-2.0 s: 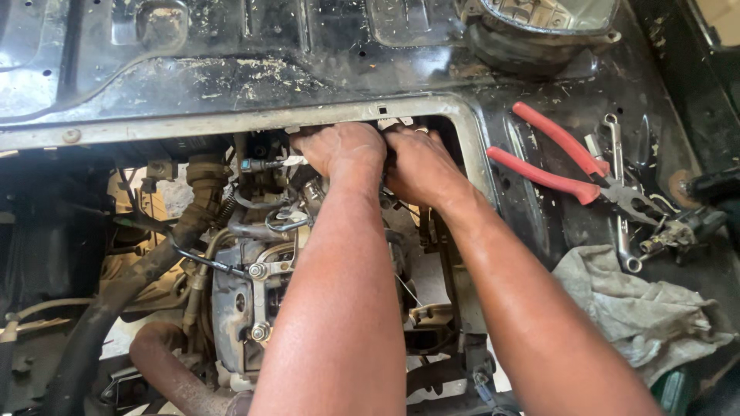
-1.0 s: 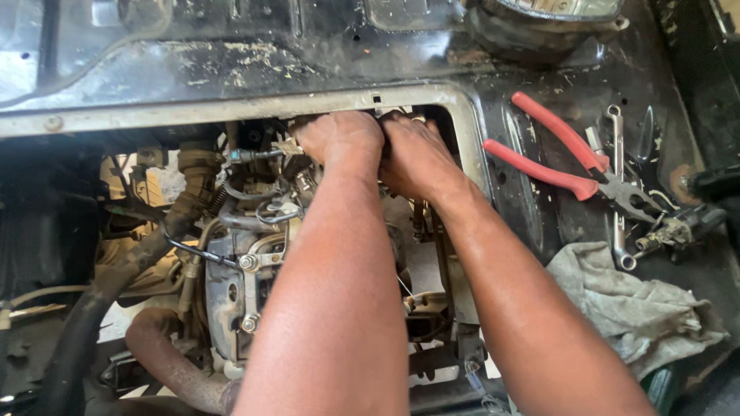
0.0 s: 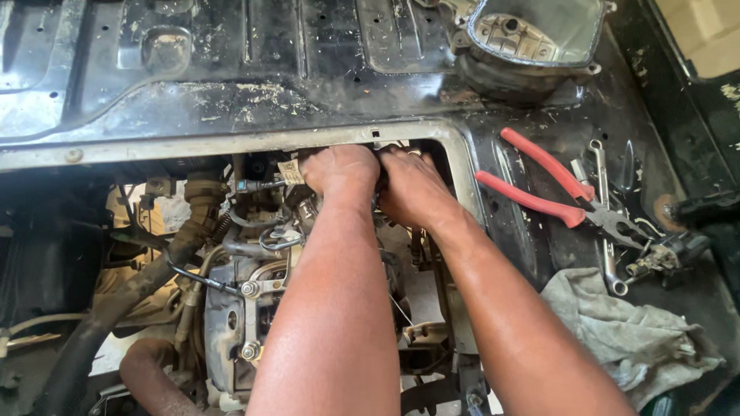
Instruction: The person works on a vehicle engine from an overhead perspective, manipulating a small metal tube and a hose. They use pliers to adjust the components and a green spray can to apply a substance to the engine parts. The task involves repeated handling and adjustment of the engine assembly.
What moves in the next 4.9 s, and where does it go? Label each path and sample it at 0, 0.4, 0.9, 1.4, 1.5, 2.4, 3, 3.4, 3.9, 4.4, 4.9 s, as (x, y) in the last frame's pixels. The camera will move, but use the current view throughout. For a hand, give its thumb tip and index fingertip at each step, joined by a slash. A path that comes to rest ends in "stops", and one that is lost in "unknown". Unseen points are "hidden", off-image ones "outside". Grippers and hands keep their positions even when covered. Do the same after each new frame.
green-handled screwdriver: (671, 407) (671, 407) (671, 407) (671, 407) (671, 407) (671, 407) (671, 407) (692, 396) (718, 383) (645, 269) (369, 115)
left hand: (359, 155)/(348, 163) (358, 168)/(351, 170) (155, 271)/(144, 260) (300, 96)/(283, 89) (302, 101)/(287, 97) (289, 114)/(279, 114) (281, 107)/(266, 106) (314, 95)/(301, 97) (296, 88)/(289, 101) (298, 94)/(282, 101) (296, 86)/(275, 71)
right hand: (386, 193)/(383, 163) (391, 192)/(383, 159) (396, 189)/(404, 188) (404, 141)/(391, 143) (406, 143)/(391, 149) (380, 172)/(379, 186) (430, 208)/(440, 206) (471, 196)/(479, 184) (683, 401)/outside (628, 287)/(653, 245) (367, 117)/(367, 94)

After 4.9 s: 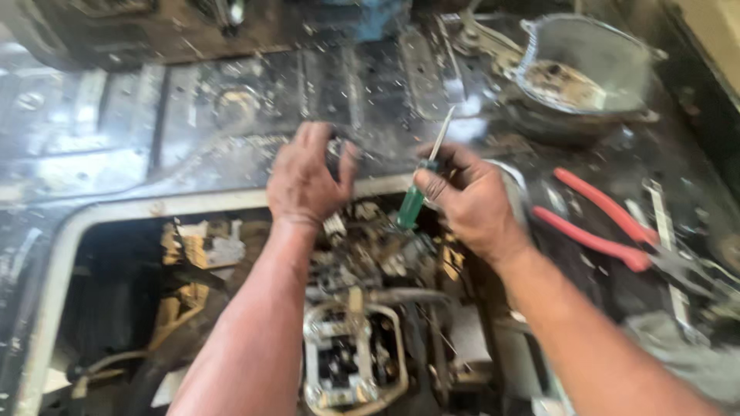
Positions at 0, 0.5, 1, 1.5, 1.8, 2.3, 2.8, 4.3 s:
green-handled screwdriver: (424, 176) (368, 155) (262, 240) hidden hidden hidden hidden hidden
left hand: (354, 147)/(334, 134) (366, 166)/(357, 141) (265, 244)/(257, 238) (315, 220)/(305, 209) (291, 249)/(291, 235) (315, 251)/(316, 240) (336, 274)/(336, 260) (310, 225)/(331, 226)
right hand: (422, 177)/(421, 155) (376, 162)/(371, 146) (418, 126)/(404, 139) (412, 135)/(400, 133) (407, 137)/(394, 132) (404, 142)/(392, 134) (400, 142)/(391, 124) (400, 139)/(396, 104)

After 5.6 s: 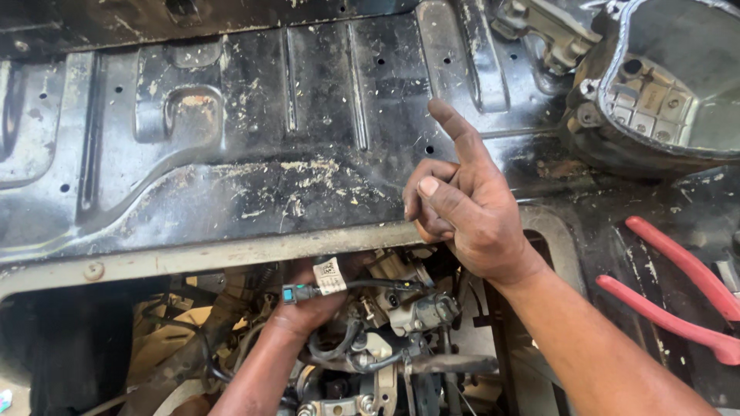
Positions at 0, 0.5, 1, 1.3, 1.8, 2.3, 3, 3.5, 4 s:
green-handled screwdriver: hidden hidden hidden hidden hidden (257, 268) (291, 335) (282, 314) (274, 319)
left hand: (359, 265)/(359, 255) (373, 253)/(372, 243) (368, 245)/(363, 234) (363, 233)/(348, 235) (369, 248)/(358, 240) (277, 308)/(278, 291) outside outside outside
right hand: (430, 185)/(431, 105) (426, 185)/(433, 98) (389, 248)/(387, 257) (427, 224)/(425, 225) (394, 197)/(388, 195) (421, 170)/(400, 183) (452, 196)/(428, 185) (504, 202)/(469, 212) (504, 208)/(469, 219)

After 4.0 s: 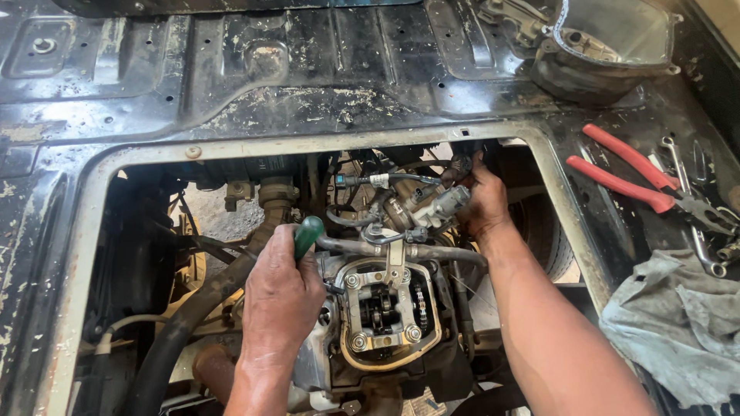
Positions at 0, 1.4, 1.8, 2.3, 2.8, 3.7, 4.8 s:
green-handled screwdriver: (305, 238) (738, 259) stops
left hand: (309, 247)/(301, 236) (364, 267)/(359, 264) (352, 263)/(340, 267) (362, 274)/(356, 265) (359, 245)/(346, 239) (379, 268)/(379, 243) (339, 212)/(317, 206)
right hand: (480, 153)/(457, 164) (701, 281)/(733, 286) (477, 211)/(468, 190) (431, 207)/(427, 208) (236, 329)/(217, 295) (453, 237)/(462, 233) (422, 279)/(421, 266)

